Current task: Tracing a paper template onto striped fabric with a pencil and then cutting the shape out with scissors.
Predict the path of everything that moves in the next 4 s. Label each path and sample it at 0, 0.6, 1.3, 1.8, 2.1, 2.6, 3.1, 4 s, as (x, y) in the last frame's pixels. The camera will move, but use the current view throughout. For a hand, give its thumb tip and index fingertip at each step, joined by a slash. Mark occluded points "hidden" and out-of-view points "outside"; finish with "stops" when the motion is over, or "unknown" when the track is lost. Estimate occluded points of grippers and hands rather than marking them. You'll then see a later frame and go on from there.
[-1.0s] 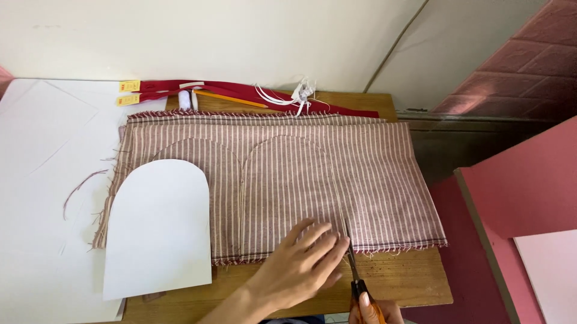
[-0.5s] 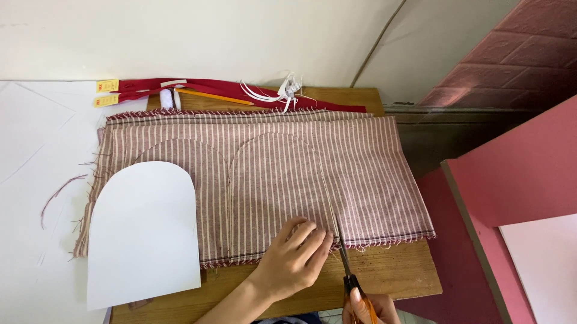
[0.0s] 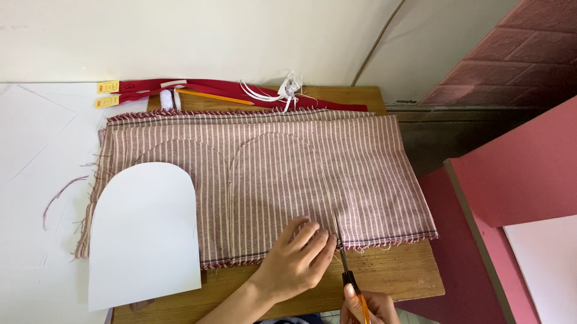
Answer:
orange and black handled scissors: (348, 274) (347, 275) (343, 258) (343, 249) (342, 250) (344, 251) (343, 239) (341, 236)
left hand: (330, 244)/(333, 238) (329, 243)/(332, 239) (330, 242)/(332, 239) (331, 244)/(330, 242) (333, 242)/(329, 242) (331, 243)/(333, 238) (331, 243)/(330, 242) (315, 242)/(327, 217)
right hand: (342, 286)/outside (340, 291)/outside (340, 265)/(342, 312) (339, 256)/(339, 300) (336, 260)/(337, 302) (339, 264)/(343, 302) (339, 247)/(339, 290) (336, 245)/(339, 284)

